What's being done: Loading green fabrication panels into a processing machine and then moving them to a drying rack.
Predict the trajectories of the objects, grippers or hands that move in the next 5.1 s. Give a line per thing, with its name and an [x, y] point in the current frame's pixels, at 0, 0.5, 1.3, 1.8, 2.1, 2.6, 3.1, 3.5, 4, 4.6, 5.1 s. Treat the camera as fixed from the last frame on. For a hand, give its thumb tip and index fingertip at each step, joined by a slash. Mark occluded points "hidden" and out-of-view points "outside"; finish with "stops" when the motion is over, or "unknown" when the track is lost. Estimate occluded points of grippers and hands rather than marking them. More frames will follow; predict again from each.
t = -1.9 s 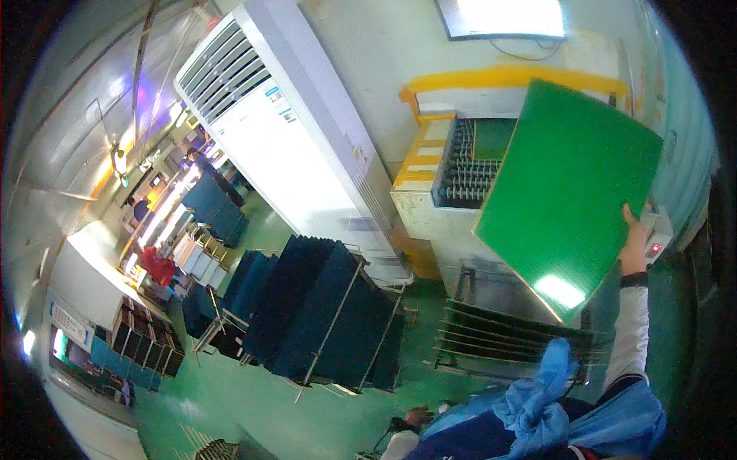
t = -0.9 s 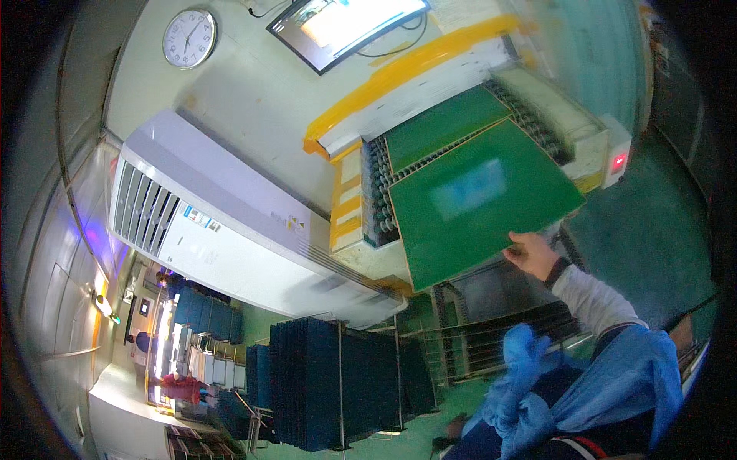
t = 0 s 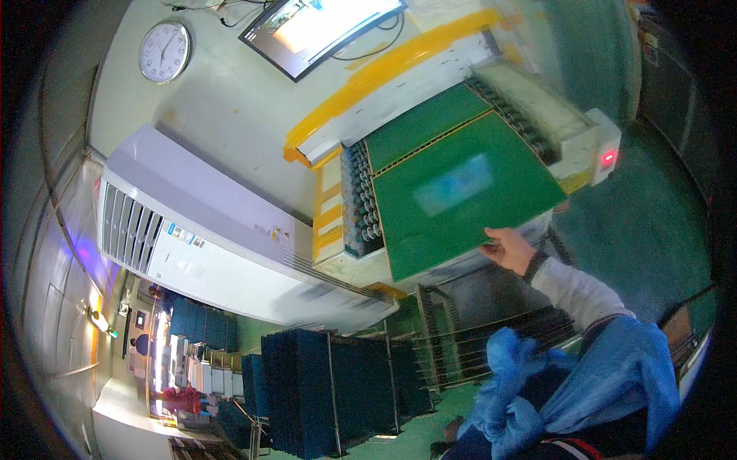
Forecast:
green fabrication panel: [465, 193] [467, 191] [468, 191] [466, 189] [460, 184] [435, 194] [410, 239] stops
left hand: [535, 345]/[521, 346] [531, 343]/[515, 356] [530, 344]/[512, 360] [530, 342]/[510, 358] [530, 344]/[515, 347] [490, 408]/[486, 404] [482, 435]/[487, 432] [482, 433]/[486, 429] [495, 426]/[489, 423] [503, 445]/[495, 440] [503, 443]/[499, 441]
right hand: [491, 229]/[494, 234] [488, 229]/[488, 232] [483, 225]/[486, 230] [483, 221]/[484, 224] [483, 217]/[485, 222] [481, 208]/[481, 214] [469, 301]/[472, 303] [499, 326]/[494, 315] [507, 311]/[505, 306] [510, 296]/[510, 294] [516, 276]/[514, 272]

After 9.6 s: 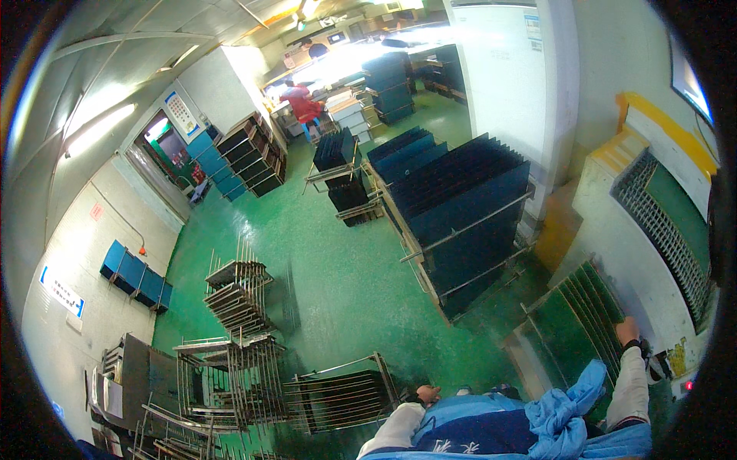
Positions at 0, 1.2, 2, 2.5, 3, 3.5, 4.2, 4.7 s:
green fabrication panel: [608, 297] [608, 297] [608, 297] [608, 297] [606, 302] [655, 290] [691, 255] [680, 251]
right hand: [623, 325]/[627, 323] [622, 326]/[628, 320] [624, 326]/[627, 324] [623, 326]/[627, 322] [620, 333]/[623, 330] [677, 310]/[685, 301] [690, 300]/[690, 303] [658, 285]/[655, 288]

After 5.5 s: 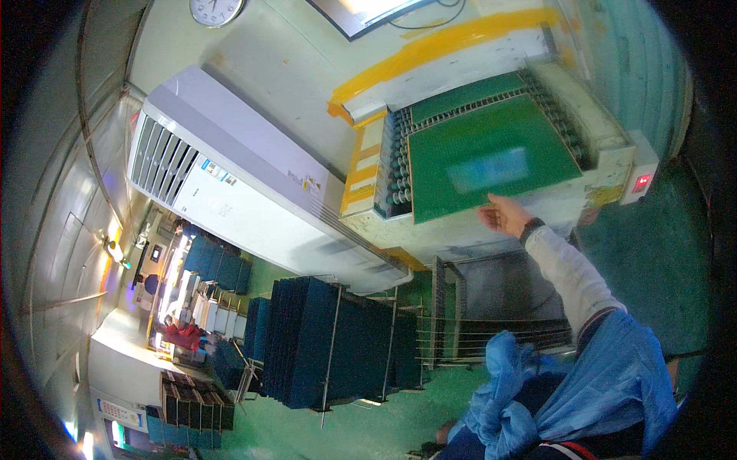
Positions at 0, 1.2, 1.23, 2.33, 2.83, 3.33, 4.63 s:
green fabrication panel: [491, 156] [406, 218] stops
left hand: [533, 347]/[516, 352] [466, 426]/[466, 422] [465, 427]/[466, 423] [480, 441]/[481, 437] [470, 434]/[473, 433] [469, 437]/[470, 435] [477, 435]/[476, 430]
right hand: [491, 195]/[484, 210] [493, 330]/[499, 317] [494, 331]/[500, 318] [511, 309]/[508, 297] [518, 308]/[519, 298] [512, 310]/[510, 298] [512, 309]/[515, 301]

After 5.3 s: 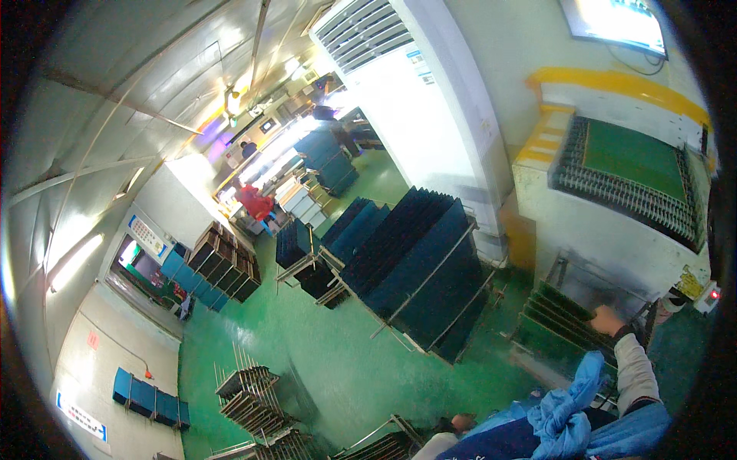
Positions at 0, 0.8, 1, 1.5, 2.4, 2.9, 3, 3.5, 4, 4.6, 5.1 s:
green fabrication panel: [575, 306] [575, 306] [575, 306] [575, 306] [575, 306] [575, 306] [575, 306] [575, 306] [575, 306] [587, 297] [627, 239]
right hand: [593, 322]/[599, 319] [593, 320]/[598, 315] [599, 319]/[602, 314] [596, 317]/[597, 311] [589, 318]/[595, 311] [595, 319]/[598, 310] [594, 319]/[598, 310] [597, 317]/[599, 311] [595, 318]/[599, 312] [607, 313]/[614, 304] [674, 245]/[679, 232]

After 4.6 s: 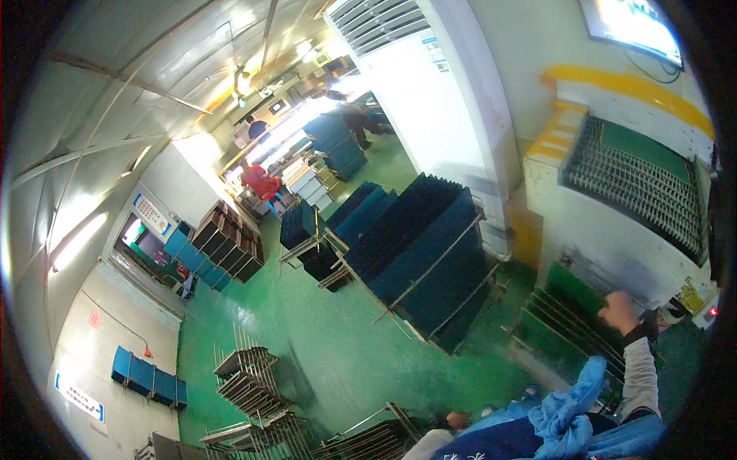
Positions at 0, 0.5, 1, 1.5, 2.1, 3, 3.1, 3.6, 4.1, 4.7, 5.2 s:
green fabrication panel: [584, 297] [627, 241] [639, 205] [649, 203] [647, 192] [642, 179] stops
left hand: [471, 417]/[471, 414] [473, 417]/[477, 411] [471, 416]/[471, 411] [592, 368]/[589, 358] [621, 338]/[611, 335] [615, 349]/[609, 344] [599, 365]/[594, 359] [474, 413]/[474, 409] [465, 421]/[465, 418] unknown
right hand: [603, 314]/[610, 305] [673, 251]/[678, 239] [665, 262]/[670, 247] [652, 242]/[653, 248] [647, 232]/[638, 237] [638, 239]/[630, 246] [629, 250]/[622, 261] [589, 317]/[590, 321] [584, 324]/[588, 331] [584, 325]/[593, 331] [584, 326]/[595, 333]

